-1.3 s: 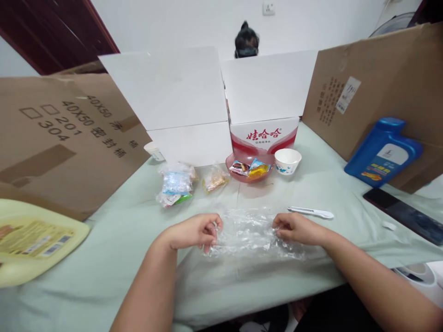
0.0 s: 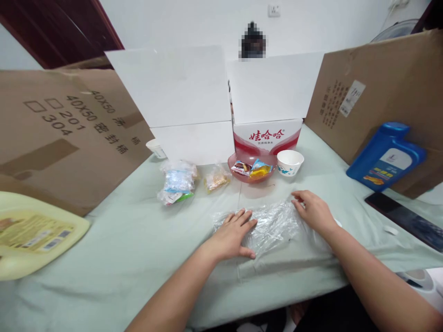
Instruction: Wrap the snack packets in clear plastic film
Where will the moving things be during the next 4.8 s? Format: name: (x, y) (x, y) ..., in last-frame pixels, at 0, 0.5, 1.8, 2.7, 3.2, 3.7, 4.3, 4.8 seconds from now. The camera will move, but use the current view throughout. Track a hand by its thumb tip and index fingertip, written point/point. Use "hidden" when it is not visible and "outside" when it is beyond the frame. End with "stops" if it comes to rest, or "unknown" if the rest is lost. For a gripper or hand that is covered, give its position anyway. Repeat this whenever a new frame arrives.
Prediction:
clear plastic film: (267, 228) (261, 227) (252, 219) (272, 228) (274, 227) (275, 230) (266, 224) (268, 224)
left hand: (255, 261)/(257, 222) (241, 252)/(244, 221) (219, 212)/(217, 212) (273, 273)/(285, 251) (270, 268)/(279, 249) (267, 242)/(269, 236) (257, 232)/(263, 227) (260, 236)/(268, 232)
right hand: (294, 200)/(289, 195) (292, 252)/(284, 234) (283, 212)/(286, 212) (297, 207)/(279, 209) (274, 205)/(269, 203) (281, 197)/(275, 194) (278, 241)/(272, 248) (269, 213)/(267, 213)

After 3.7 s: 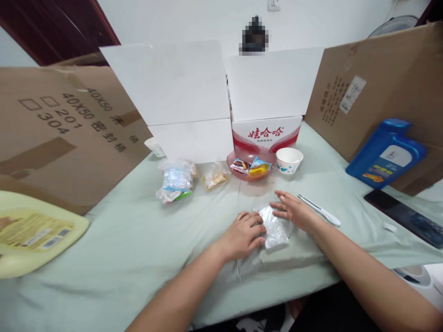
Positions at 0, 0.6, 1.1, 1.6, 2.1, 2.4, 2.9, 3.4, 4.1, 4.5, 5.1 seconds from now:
clear plastic film: (274, 228) (264, 222) (267, 222) (267, 218) (288, 144) hidden hidden hidden hidden hidden hidden
clear plastic film: (215, 174) (215, 174) (215, 174) (215, 174) (215, 174) (215, 174) (213, 179) (244, 204) (260, 208) stops
yellow snack packet: (215, 179) (215, 179) (215, 179) (215, 179) (215, 179) (215, 179) (212, 182) (248, 210) (260, 212) (260, 211) (255, 210)
left hand: (266, 240)/(268, 233) (256, 229)/(261, 225) (258, 234)/(267, 230) (263, 238)/(270, 229) (254, 222)/(256, 224) (254, 222)/(256, 223) (254, 224)/(257, 219) (247, 218)/(250, 206) (252, 217)/(260, 211) (252, 218)/(259, 211) (240, 209)/(245, 203)
right hand: (279, 196)/(274, 192) (277, 239)/(271, 246) (268, 211)/(266, 211) (274, 220)/(265, 213) (294, 153)/(287, 148) (275, 143)/(275, 146) (214, 186)/(209, 182) (254, 207)/(245, 208) (306, 202)/(300, 202) (302, 202)/(295, 198) (296, 201)/(290, 201)

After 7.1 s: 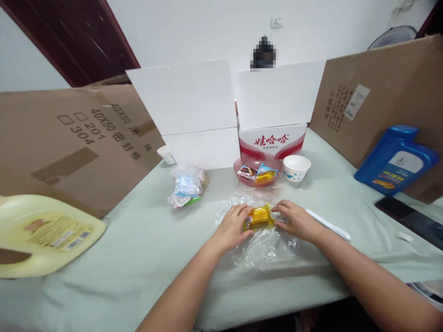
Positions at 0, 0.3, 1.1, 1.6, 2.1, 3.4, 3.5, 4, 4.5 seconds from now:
clear plastic film: (258, 232) (256, 237) (263, 233) (256, 230) (256, 226) (255, 218) (253, 215) (260, 214) (259, 218)
yellow snack packet: (260, 217) (246, 210) (245, 170) stops
left hand: (252, 230)/(255, 209) (239, 207)/(240, 208) (245, 220)/(246, 215) (227, 278)/(231, 260) (224, 223)/(221, 224) (248, 245)/(247, 216) (239, 241)/(238, 210) (222, 230)/(226, 231) (224, 213)/(224, 212)
right hand: (277, 222)/(272, 211) (274, 230)/(271, 216) (283, 220)/(282, 205) (296, 255)/(288, 256) (287, 217)/(283, 218) (268, 251)/(262, 215) (271, 242)/(267, 209) (304, 230)/(299, 232) (294, 210)/(292, 213)

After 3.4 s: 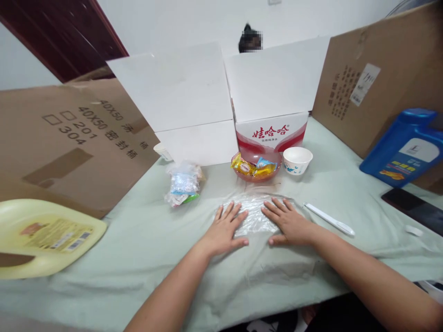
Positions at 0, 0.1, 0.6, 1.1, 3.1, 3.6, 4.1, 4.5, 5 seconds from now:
clear plastic film: (255, 215) (252, 211) (259, 211) (258, 214) (263, 232) (279, 249) (279, 238) (277, 232) (269, 234)
left hand: (247, 242)/(247, 213) (239, 238)/(237, 207) (221, 228)/(225, 229) (223, 210)/(223, 209) (258, 261)/(267, 249) (271, 287)/(275, 273) (267, 272)/(270, 252) (266, 262)/(275, 247) (261, 251)/(267, 241)
right hand: (268, 248)/(261, 212) (271, 239)/(267, 205) (305, 226)/(300, 229) (295, 206)/(293, 208) unknown

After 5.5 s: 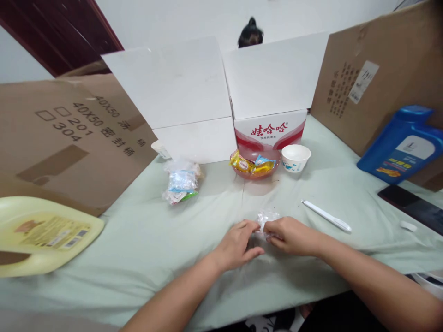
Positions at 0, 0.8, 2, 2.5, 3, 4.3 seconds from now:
clear plastic film: (182, 177) (182, 177) (182, 177) (182, 177) (180, 190) (250, 217)
blue snack packet: (182, 181) (182, 181) (182, 181) (182, 181) (180, 190) (250, 217)
left hand: (261, 247)/(260, 231) (253, 232)/(265, 225) (257, 236)/(261, 226) (261, 236)/(261, 225) unknown
right hand: (270, 239)/(268, 241) (271, 209)/(272, 207) unknown

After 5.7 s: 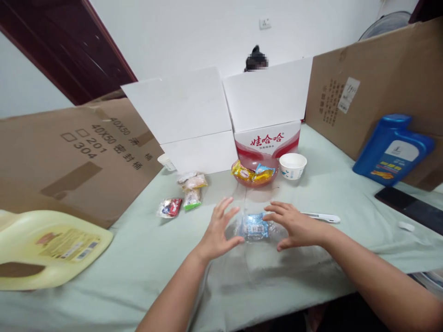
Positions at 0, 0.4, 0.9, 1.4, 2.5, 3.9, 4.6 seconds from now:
clear plastic film: (256, 226) (253, 213) (256, 219) (248, 240) (255, 232) (260, 249) (256, 239)
blue snack packet: (255, 227) (249, 222) (249, 221) (252, 222) (260, 169) stops
left hand: (237, 228)/(233, 212) (216, 214)/(217, 210) (231, 219)/(234, 218) (237, 232)/(238, 231) (231, 222)/(231, 215) (239, 234)/(242, 228) (234, 227)/(233, 223)
right hand: (275, 236)/(266, 218) (280, 202)/(276, 200) (275, 219)/(272, 207) (260, 232)/(253, 212) (278, 213)/(275, 209) (271, 227)/(269, 212) (281, 230)/(280, 214)

